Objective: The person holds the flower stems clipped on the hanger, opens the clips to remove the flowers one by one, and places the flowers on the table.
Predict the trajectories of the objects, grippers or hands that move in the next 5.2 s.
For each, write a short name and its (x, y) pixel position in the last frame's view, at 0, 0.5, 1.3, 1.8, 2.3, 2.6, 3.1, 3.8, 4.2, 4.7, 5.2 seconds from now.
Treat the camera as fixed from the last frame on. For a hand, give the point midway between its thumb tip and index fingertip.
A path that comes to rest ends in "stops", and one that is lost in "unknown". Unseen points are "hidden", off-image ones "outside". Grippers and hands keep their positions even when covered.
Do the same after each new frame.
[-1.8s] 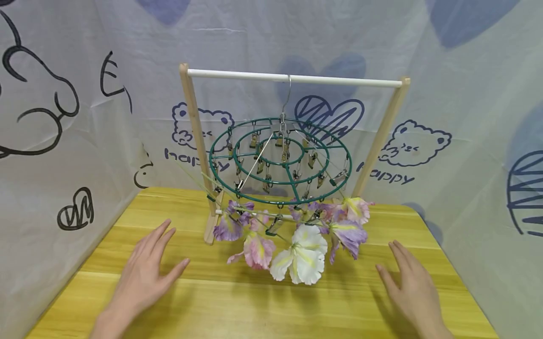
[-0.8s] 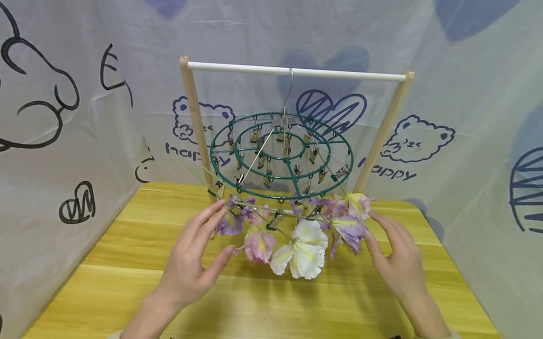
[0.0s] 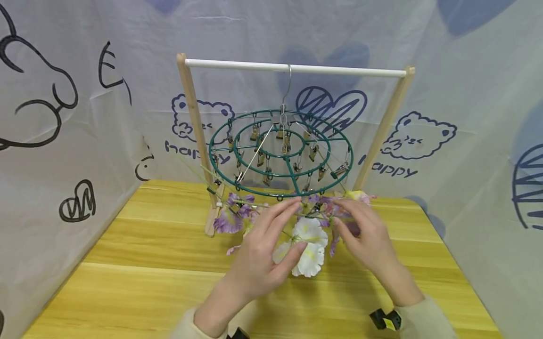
purple artificial flower: (344, 228) (344, 228) (342, 237) (343, 240) (343, 245) (342, 246) (341, 246) (343, 250) (346, 255) (354, 263) (362, 269)
left hand: (299, 219) (316, 213) (316, 203) (317, 204) (315, 205) (315, 206) (314, 208) (312, 208) stops
right hand: (330, 209) (322, 212) (322, 218) (323, 221) (322, 224) (323, 225) (322, 225) (324, 227) (327, 230) (333, 232) (342, 236)

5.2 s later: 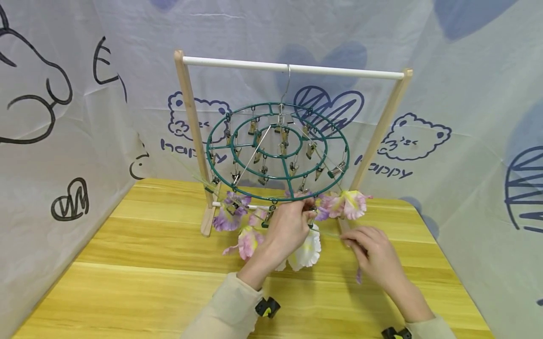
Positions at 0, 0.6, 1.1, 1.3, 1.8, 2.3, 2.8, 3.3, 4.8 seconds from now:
purple artificial flower: (360, 269) (367, 275) (375, 278) (379, 280) (385, 286) (390, 293) (390, 295) (386, 303) (355, 306)
right hand: (339, 236) (347, 240) (356, 243) (359, 244) (362, 248) (368, 253) (371, 254) (363, 262) (344, 271)

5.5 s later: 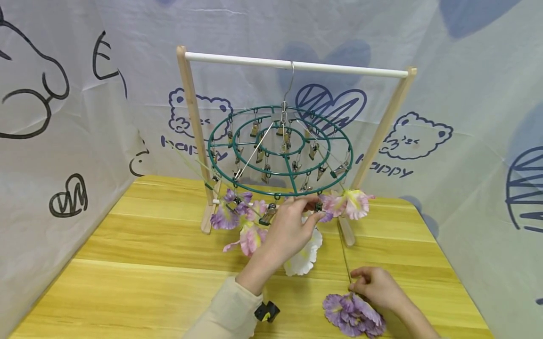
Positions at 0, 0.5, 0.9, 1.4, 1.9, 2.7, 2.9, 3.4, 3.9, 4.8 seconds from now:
left hand: (318, 205) (318, 204) (319, 204) (317, 206) (312, 211) (273, 207) (257, 201) (238, 197) (246, 202) (275, 206)
right hand: (343, 275) (344, 272) (347, 263) (346, 246) (340, 234) (319, 225) (312, 224) (294, 216) (281, 215) (275, 226)

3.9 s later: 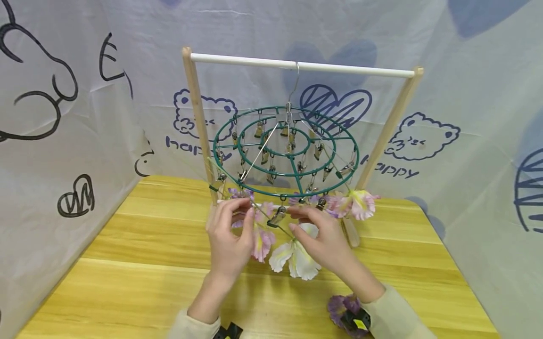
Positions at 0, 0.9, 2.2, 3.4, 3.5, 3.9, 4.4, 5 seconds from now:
white artificial flower: (297, 253) (297, 253) (308, 253) (307, 258) (307, 258) (309, 259) (312, 256) (316, 258)
left hand: (251, 203) (280, 207) (275, 211) (272, 214) stops
right hand: (286, 216) (280, 226) (284, 231) (284, 234) (284, 235) (285, 236) (288, 236) (293, 238)

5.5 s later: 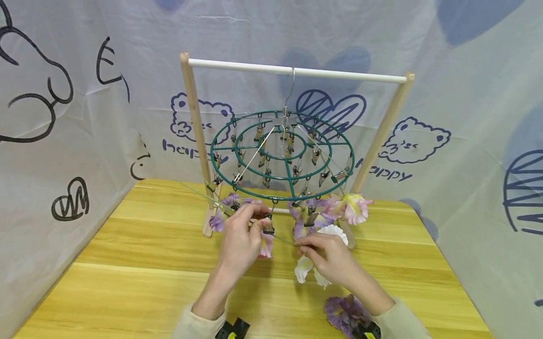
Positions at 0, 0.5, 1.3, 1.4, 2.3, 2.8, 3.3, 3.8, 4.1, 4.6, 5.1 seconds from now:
white artificial flower: (319, 259) (324, 262) (333, 265) (333, 265) (342, 267) (340, 272) (344, 269) (354, 267) (369, 270) (386, 277) (394, 284)
right hand: (295, 243) (300, 246) (308, 251) (309, 252) (317, 252) (316, 255) (321, 255) (332, 252) (344, 253) (361, 258) (369, 257)

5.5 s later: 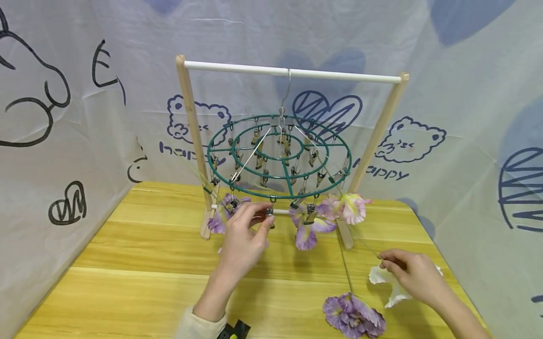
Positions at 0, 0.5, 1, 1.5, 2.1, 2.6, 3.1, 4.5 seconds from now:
white artificial flower: (395, 284) (382, 288) (350, 285) (340, 294) (335, 310) (328, 310) stops
left hand: (272, 210) (272, 210) (272, 211) (272, 211) (273, 212) (273, 212) (272, 211) (297, 223)
right hand: (372, 255) (356, 250) (329, 247) (323, 258) (321, 273) (312, 274) (315, 266) (323, 201)

